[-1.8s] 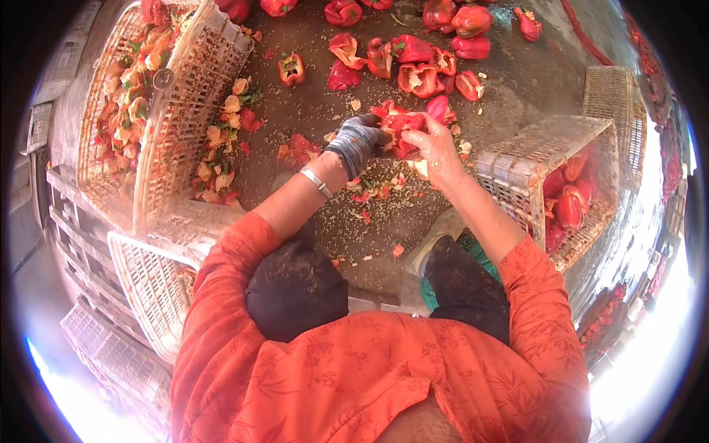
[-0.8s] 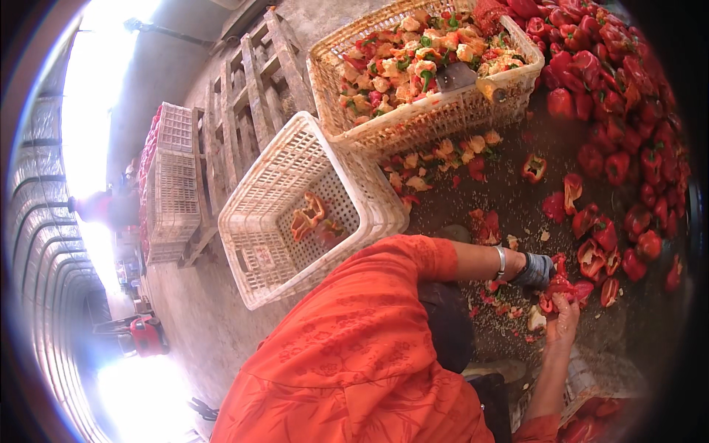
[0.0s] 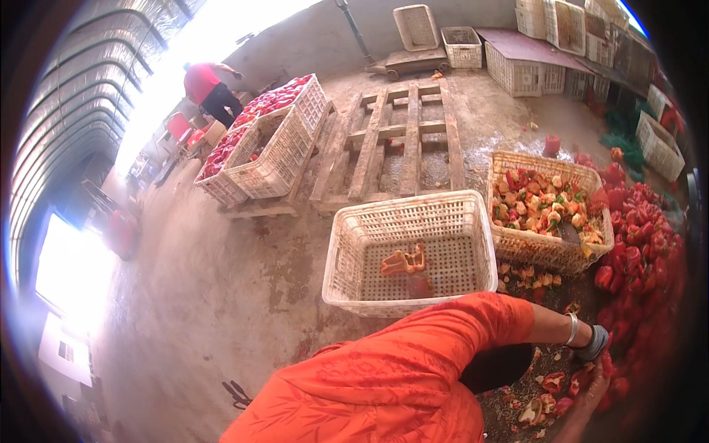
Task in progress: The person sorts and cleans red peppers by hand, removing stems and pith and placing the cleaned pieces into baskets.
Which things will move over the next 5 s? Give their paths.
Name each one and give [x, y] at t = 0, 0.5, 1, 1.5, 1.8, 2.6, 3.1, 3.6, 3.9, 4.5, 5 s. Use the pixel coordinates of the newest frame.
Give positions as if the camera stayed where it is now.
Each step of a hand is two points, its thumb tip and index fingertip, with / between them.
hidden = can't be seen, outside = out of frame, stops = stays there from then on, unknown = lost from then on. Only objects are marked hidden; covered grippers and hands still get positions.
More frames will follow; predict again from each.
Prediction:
torn red pepper: [604, 363] [608, 377] [608, 371] [608, 370] [609, 376] [606, 372] [609, 378] [605, 393] [603, 381] [591, 400] outside
left hand: [587, 363]/[588, 357] [591, 362]/[604, 345] [590, 362]/[588, 361] [589, 361]/[584, 363] [591, 359]/[589, 360] [601, 351]/[598, 351] [594, 355]/[587, 354] [588, 369]/[583, 368] [592, 341]/[588, 336] [508, 232]/[507, 229] [547, 331]/[547, 328]
right hand: [598, 360]/[601, 352] [596, 376]/[602, 366] [606, 369]/[610, 363] [602, 368]/[603, 359] [590, 381]/[608, 369] [597, 372]/[605, 359] [603, 371]/[607, 362] [598, 371]/[598, 367] [597, 372]/[601, 366] [596, 393]/[603, 385] unknown

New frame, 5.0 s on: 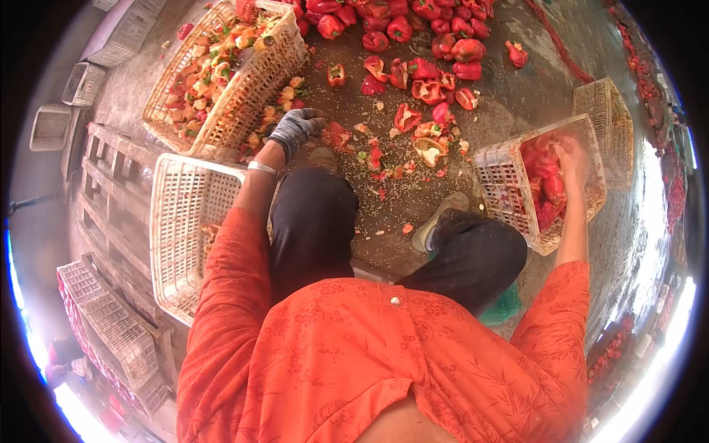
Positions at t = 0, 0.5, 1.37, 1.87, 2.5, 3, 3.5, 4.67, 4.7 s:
red pepper half: [407, 117] [408, 116] [408, 123] [360, 109] [382, 94] [451, 89] [504, 111] hidden hidden
left hand: [325, 120]/[325, 117] [342, 133]/[342, 133] [343, 131]/[342, 135] [378, 109]/[385, 110] [381, 95]/[380, 84] [452, 90]/[448, 81] [428, 50]/[424, 56] [430, 60]/[431, 61] [426, 59]/[427, 60]
right hand: [555, 145]/[561, 136] [416, 134]/[412, 131] [420, 123]/[416, 117] [388, 112]/[379, 104] [418, 91]/[423, 86] [459, 93]/[468, 79] [501, 107]/[502, 102] [476, 143]/[477, 145] [474, 142]/[474, 142]

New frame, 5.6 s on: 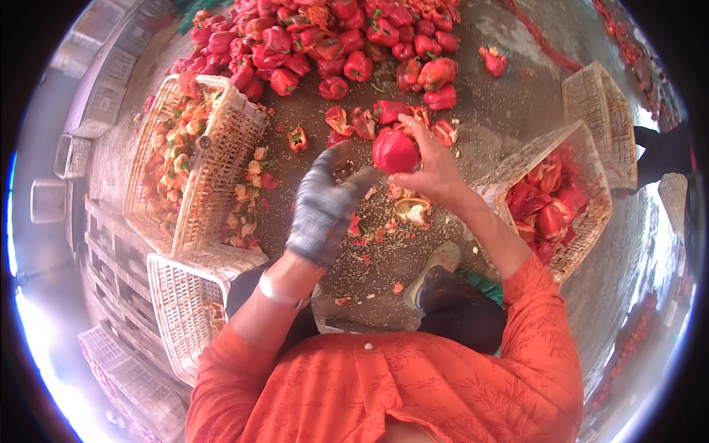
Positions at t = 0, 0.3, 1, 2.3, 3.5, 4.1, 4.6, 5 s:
plump red bell pepper: [395, 151] [384, 170] [405, 193] [391, 193] [380, 211] [381, 203] [391, 207] [388, 216]
pale pepper core with green stem: hidden hidden hidden hidden [408, 209] [404, 194] [435, 197] [428, 212]
left hand: [377, 170]/[354, 146] [401, 191]/[379, 140] [408, 174]/[412, 166] [403, 185]/[384, 164] [384, 193]/[387, 168] [387, 184]/[384, 157] [392, 198]/[388, 162] [385, 195]/[383, 169]
right hand: [396, 176]/[405, 120] [407, 219]/[424, 146] [422, 205]/[418, 181] [396, 215]/[408, 185] [406, 215]/[405, 192] [406, 211]/[419, 172] [435, 197]/[432, 179] [421, 219]/[414, 196]

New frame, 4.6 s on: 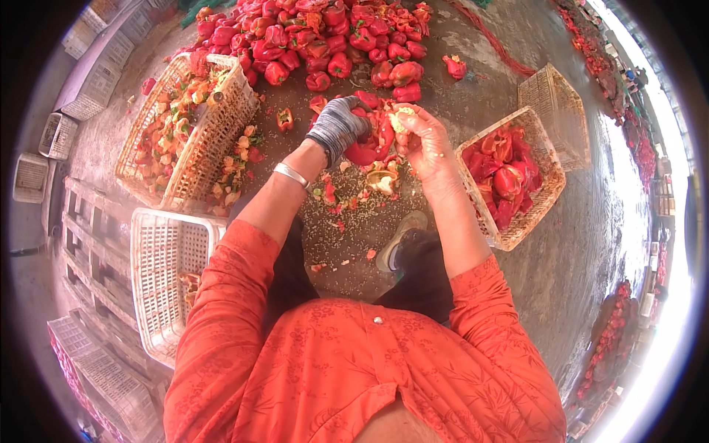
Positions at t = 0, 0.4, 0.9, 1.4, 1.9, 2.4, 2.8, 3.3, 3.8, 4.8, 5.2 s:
plump red bell pepper: [370, 138] [367, 145] [364, 147] [359, 156] [357, 164] [347, 148] [314, 116] [425, 117] [451, 147] hidden hidden
pale pepper core with green stem: [403, 120] [398, 127] [392, 125] [387, 128] [390, 144] [347, 64] hidden hidden hidden hidden hidden
left hand: [372, 127]/[368, 109] [366, 128]/[365, 112] [369, 140]/[370, 123] [379, 149]/[377, 125] [373, 154]/[378, 134] [356, 134]/[348, 121] [313, 93]/[314, 92] [313, 89]/[317, 91] [345, 100]/[349, 102] [352, 98]/[355, 104] [331, 105]/[320, 105]
right hand: [403, 117]/[400, 109] [394, 129]/[388, 120] [395, 120]/[388, 113] [378, 132]/[379, 117] [390, 127]/[385, 123] [361, 51]/[358, 40] [324, 147]/[311, 112] [445, 121]/[439, 113] [467, 146]/[464, 144] [488, 168]/[489, 159] [401, 163]/[397, 157]

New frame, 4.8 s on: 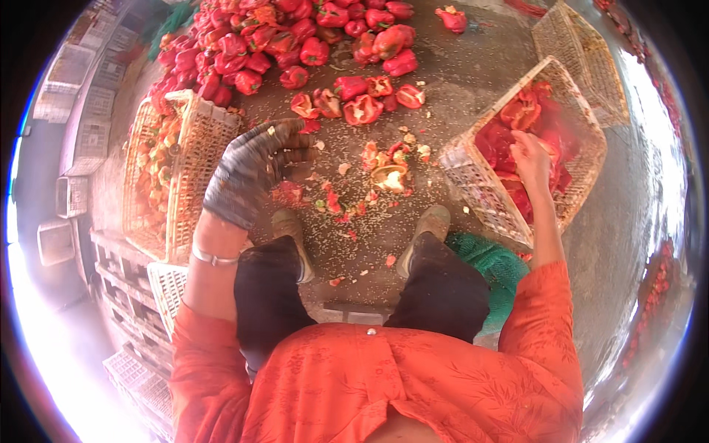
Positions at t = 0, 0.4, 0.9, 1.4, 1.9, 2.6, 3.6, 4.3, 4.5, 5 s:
brownish-orange pepper: [327, 103] [327, 103] [336, 111] [338, 128] [306, 158] [324, 206] [310, 219] [333, 201] [337, 205] [337, 223]
cream-colored pepper core: hidden hidden hidden hidden hidden [336, 167] [319, 178] [340, 133] [348, 159] [358, 173]
left hand: [283, 128]/[299, 127] [308, 105]/[297, 107] [326, 111]/[320, 99] [337, 149]/[323, 109] [305, 166]/[292, 135] [323, 157]/[325, 143] [297, 152]/[305, 151] [330, 176]/[331, 145] [337, 185]/[333, 152] [344, 197]/[345, 169]
right hand: [510, 147]/[510, 135] [393, 169]/[386, 161] [379, 172]/[376, 168] [343, 137]/[350, 115] [318, 155]/[350, 125] [331, 177]/[346, 119] [324, 191]/[323, 159] [330, 144]/[335, 120] [349, 175]/[340, 141] [355, 171]/[351, 153]

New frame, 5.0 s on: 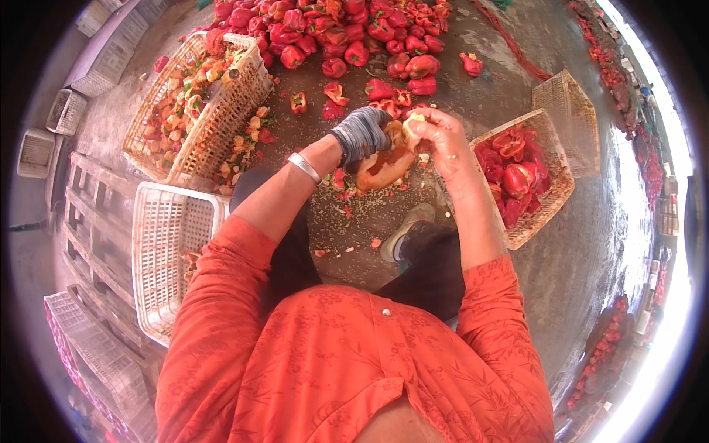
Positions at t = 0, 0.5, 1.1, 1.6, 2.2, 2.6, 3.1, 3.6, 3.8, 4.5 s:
brownish-orange pepper: [385, 158] [378, 139] [327, 132] [358, 131] [354, 133] [346, 126] [350, 115] [343, 101] [370, 115] [147, 275]
cream-colored pepper core: [413, 127] [457, 116] hidden hidden hidden hidden hidden hidden hidden hidden
left hand: [391, 145]/[394, 129] [378, 121]/[377, 117] [357, 100]/[354, 102] [357, 110]/[364, 105] [361, 108]/[362, 105] [353, 102]/[349, 104] [343, 84]/[332, 89] [363, 100]/[362, 100] [382, 119]/[380, 116] [451, 178]/[459, 166]
right hand: [414, 124]/[412, 114] [468, 102]/[458, 104] [361, 103]/[355, 91] [372, 108]/[372, 107] [372, 115]/[377, 114] [345, 162]/[351, 122] [363, 140]/[371, 116] [482, 126]/[481, 125] [468, 130]/[469, 129] [194, 128]/[190, 109]

